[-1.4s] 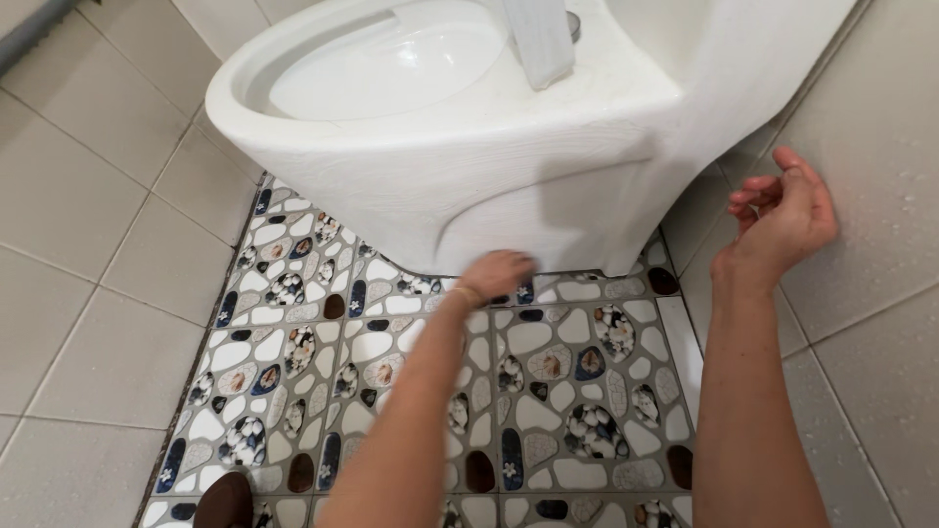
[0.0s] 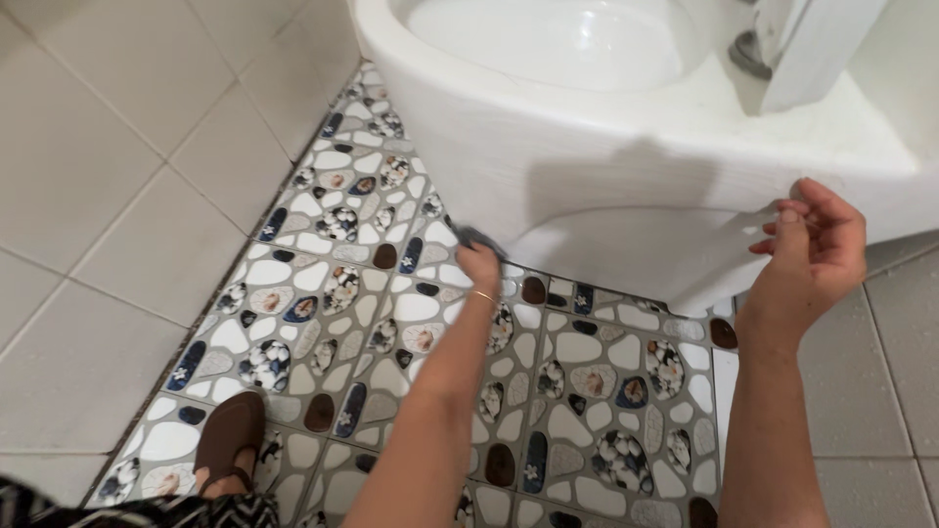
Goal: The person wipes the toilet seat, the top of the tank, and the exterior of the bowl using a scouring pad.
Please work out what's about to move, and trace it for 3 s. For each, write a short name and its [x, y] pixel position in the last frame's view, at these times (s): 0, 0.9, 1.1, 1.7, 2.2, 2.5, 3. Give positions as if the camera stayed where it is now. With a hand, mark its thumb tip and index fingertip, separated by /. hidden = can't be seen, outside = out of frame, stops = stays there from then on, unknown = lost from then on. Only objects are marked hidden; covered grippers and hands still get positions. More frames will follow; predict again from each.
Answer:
dark gray scouring pad: [477, 239] [613, 279] [484, 265] [443, 271] [294, 141] [245, 116] [253, 5]
white toilet lid with seat: [814, 48] [814, 48] [814, 48] [814, 48] [814, 48] [814, 48] [743, 60]
left hand: [475, 239]/[469, 239] [563, 276]/[560, 279] [494, 270]/[487, 269] [438, 271]/[430, 269] [285, 144]/[278, 131] [240, 111]/[249, 114] outside
right hand: [788, 215]/[804, 188] [912, 208]/[909, 192] [925, 235]/[926, 213] outside outside unknown

